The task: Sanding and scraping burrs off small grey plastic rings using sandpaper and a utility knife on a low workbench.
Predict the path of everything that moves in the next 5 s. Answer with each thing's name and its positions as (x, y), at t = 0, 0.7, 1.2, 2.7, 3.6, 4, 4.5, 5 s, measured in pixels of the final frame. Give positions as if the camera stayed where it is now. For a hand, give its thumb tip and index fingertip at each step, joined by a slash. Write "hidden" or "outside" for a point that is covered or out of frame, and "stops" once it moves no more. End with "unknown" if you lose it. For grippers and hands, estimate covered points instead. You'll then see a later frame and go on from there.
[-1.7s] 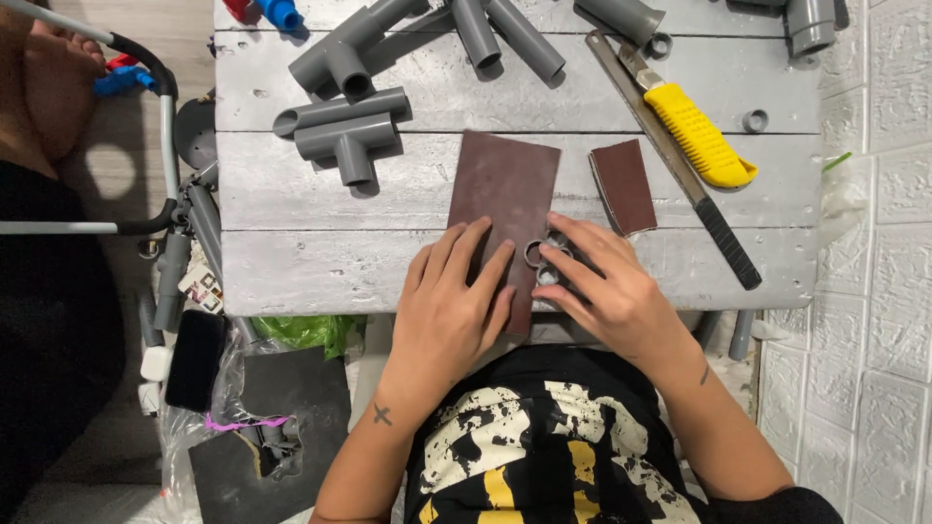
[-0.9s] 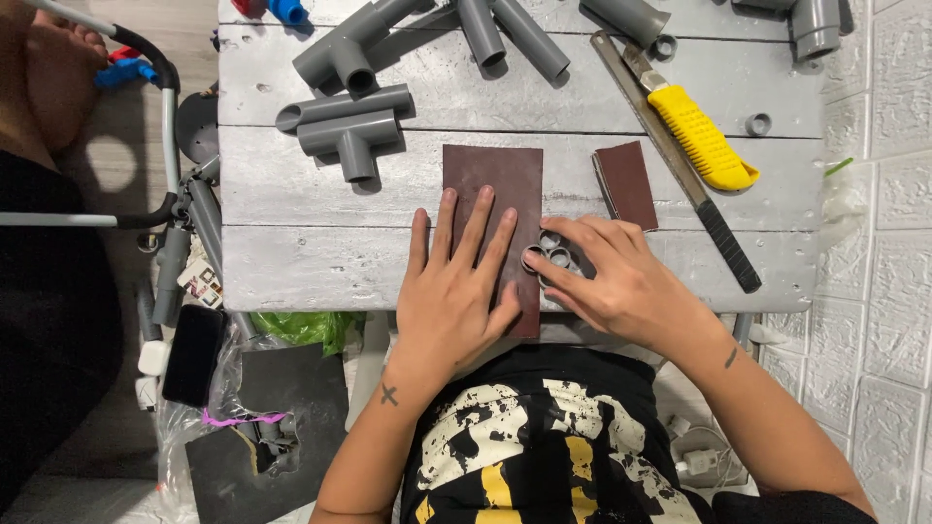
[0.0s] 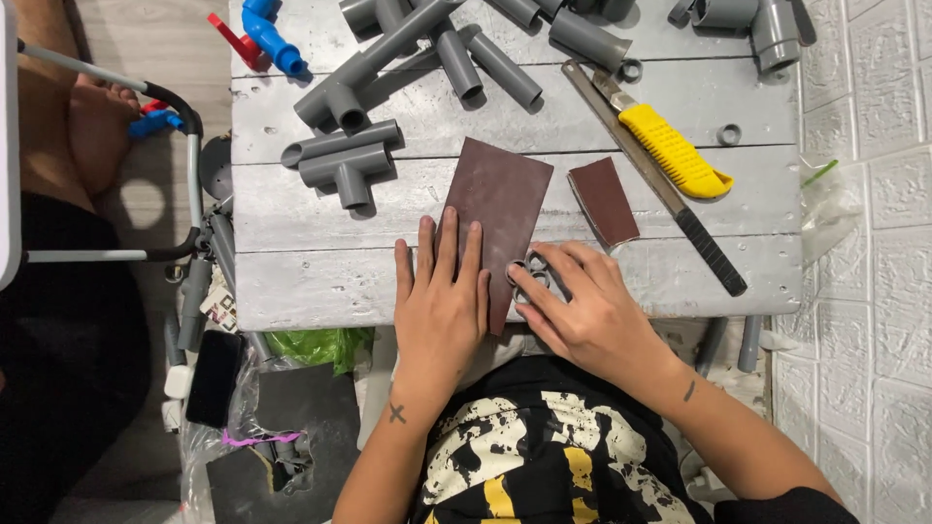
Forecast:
cluster of grey plastic rings: (533, 278) (535, 270) (529, 277) (581, 230) (575, 205) (573, 197) (556, 255) (537, 299)
left hand: (486, 266)/(476, 224) (485, 265)/(477, 221) (481, 264)/(476, 219) (556, 219)/(570, 232) (465, 184)/(484, 193) (519, 240)/(531, 222) (544, 322)/(545, 187) (549, 345)/(526, 241)
right hand: (517, 298)/(507, 263) (516, 288)/(504, 261) (515, 295)/(495, 268) (610, 238)/(635, 201) (612, 192)/(629, 194) (606, 188)/(625, 187) (586, 237)/(602, 243) (620, 256)/(631, 233)

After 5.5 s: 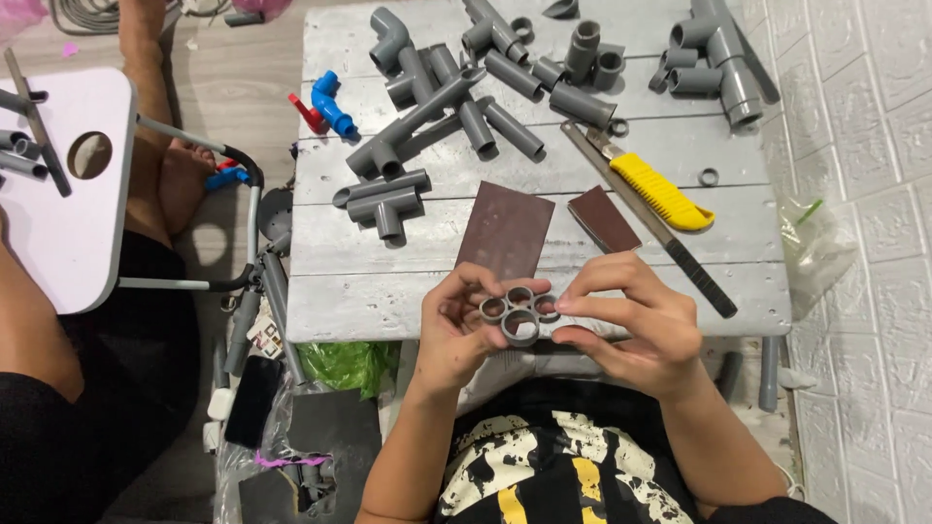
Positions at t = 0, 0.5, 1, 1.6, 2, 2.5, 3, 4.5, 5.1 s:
cluster of grey plastic rings: (520, 313) (524, 335) (525, 337) (524, 335) (520, 342) (520, 342) (512, 299) (521, 285) (511, 274)
left hand: (504, 340)/(496, 292) (517, 366)/(498, 325) (528, 360)/(516, 327) (510, 332)/(506, 324) (509, 336)/(507, 328) (514, 334)/(507, 328) (503, 314)/(497, 296) (519, 318)/(484, 248) (518, 319)/(484, 249)
right hand: (550, 323)/(558, 303) (554, 326)/(559, 321) (553, 329)/(558, 324) (551, 331)/(556, 322) (547, 338)/(555, 330) (550, 337)/(554, 332) (539, 307)/(543, 293) (533, 308)/(508, 284) (517, 292)/(498, 268)

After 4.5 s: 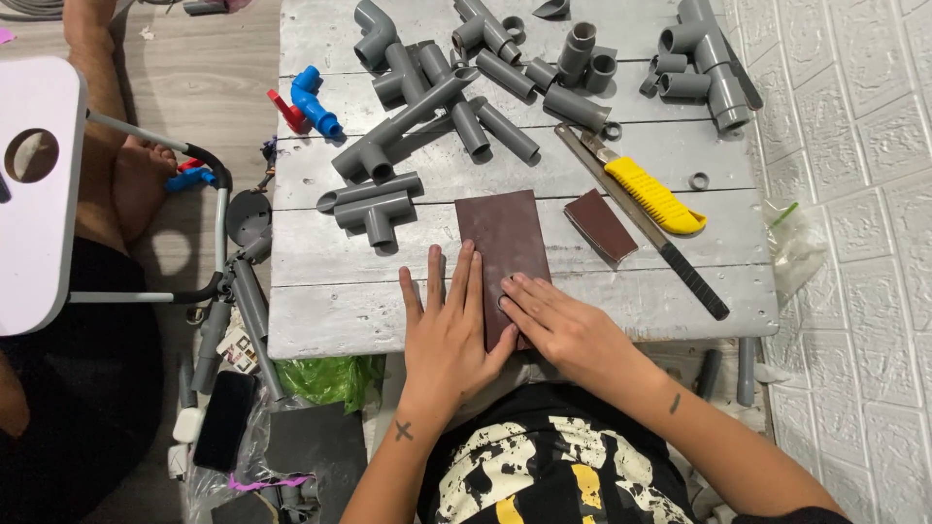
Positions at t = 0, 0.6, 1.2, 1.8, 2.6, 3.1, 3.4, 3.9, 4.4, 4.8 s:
cluster of grey plastic rings: (515, 294) (504, 283) (513, 283) (514, 288) (506, 244) (511, 258) (512, 269) (506, 250) (497, 221) (504, 248)
right hand: (528, 317)/(502, 294) (510, 300)/(491, 276) (513, 304)/(498, 278) (522, 314)/(496, 284) (508, 260)/(486, 235) (511, 277)/(491, 251) (513, 294)/(493, 266) (507, 273)/(486, 245) (496, 238)/(477, 212) (508, 266)/(488, 241)

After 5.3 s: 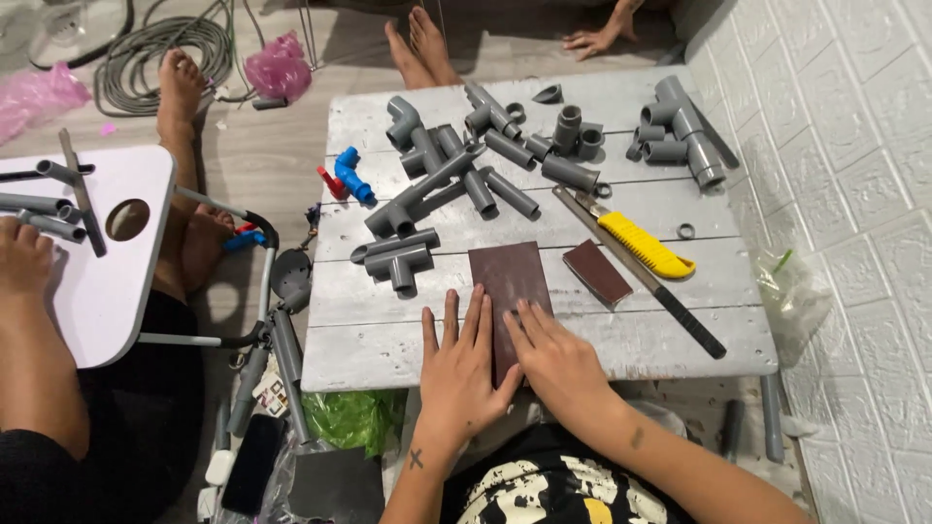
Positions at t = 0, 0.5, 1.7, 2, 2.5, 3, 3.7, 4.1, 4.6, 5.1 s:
cluster of grey plastic rings: (524, 319) (529, 334) (519, 302) (519, 315) (505, 287) (519, 330) (515, 315) (517, 322) stops
right hand: (533, 356)/(512, 313) (539, 372)/(517, 328) (525, 335)/(508, 295) (531, 353)/(508, 312) (511, 321)/(494, 281) (530, 346)/(523, 304) (488, 388)/(500, 306) (513, 367)/(513, 315) (538, 347)/(521, 326) (529, 350)/(526, 341)

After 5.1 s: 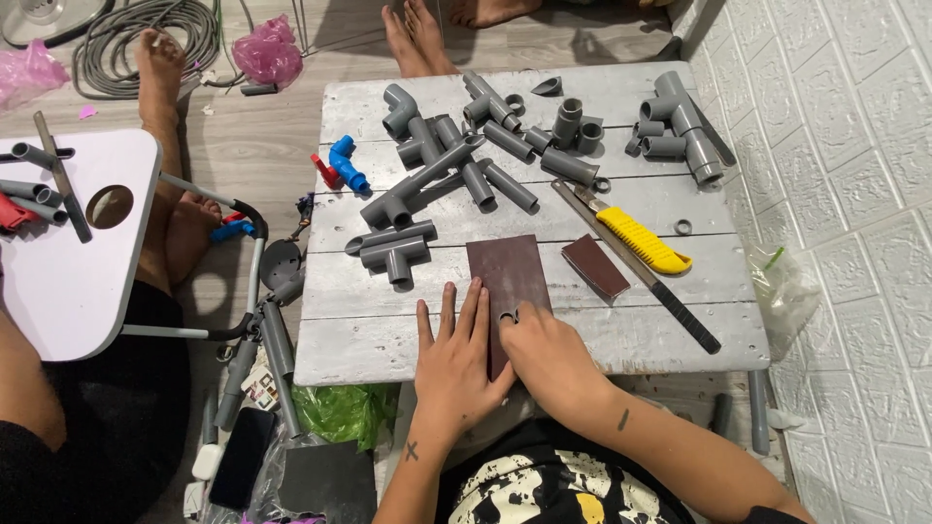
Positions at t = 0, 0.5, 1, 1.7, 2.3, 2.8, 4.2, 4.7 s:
left hand: (517, 359)/(479, 291) (515, 361)/(479, 289) (516, 360)/(479, 291) (515, 359)/(479, 290) (518, 358)/(477, 291) (520, 359)/(477, 291) (481, 333)/(475, 319) (437, 277)/(464, 234)
right hand: (525, 347)/(522, 338) (522, 354)/(518, 345) (528, 341)/(522, 332) (514, 335)/(511, 329) (526, 337)/(523, 328) (532, 322)/(521, 285) (555, 331)/(556, 280) (853, 343)/(708, 286)

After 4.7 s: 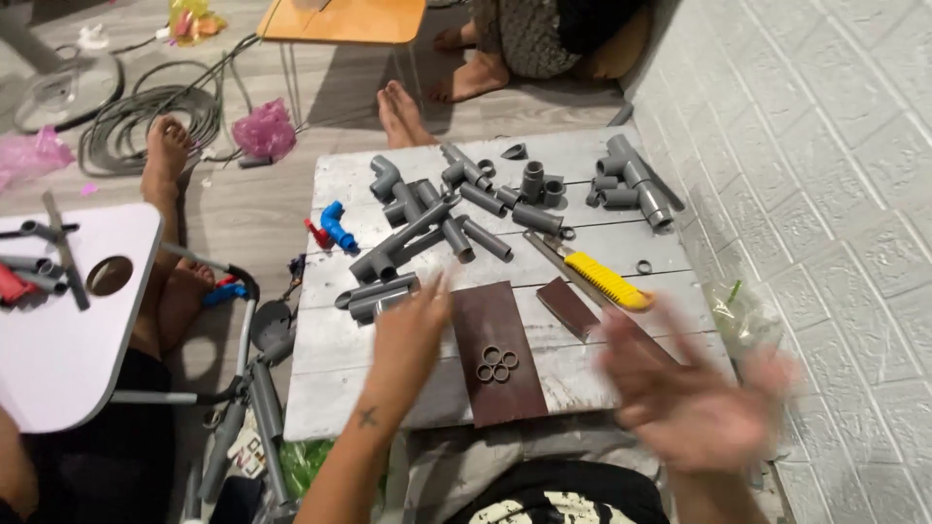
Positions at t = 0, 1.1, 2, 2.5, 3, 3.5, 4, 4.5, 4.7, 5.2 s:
cluster of grey plastic rings: (497, 365) (508, 345) (517, 338) (513, 347) (540, 308) (511, 355) (512, 340) (508, 339) (559, 275) (497, 336)
left hand: (420, 312)/(443, 271) (497, 393)/(479, 342) (501, 393)/(473, 336) (501, 392)/(473, 336) (500, 389)/(470, 333) stops
right hand: (777, 345)/(651, 303) (523, 366)/(506, 338) (526, 362)/(511, 340) (530, 380)/(502, 347) (536, 352)/(543, 297) (511, 375)/(503, 334) (520, 396)/(524, 311) (508, 355)/(500, 313) (558, 309)/(576, 252) (500, 365)/(494, 317)

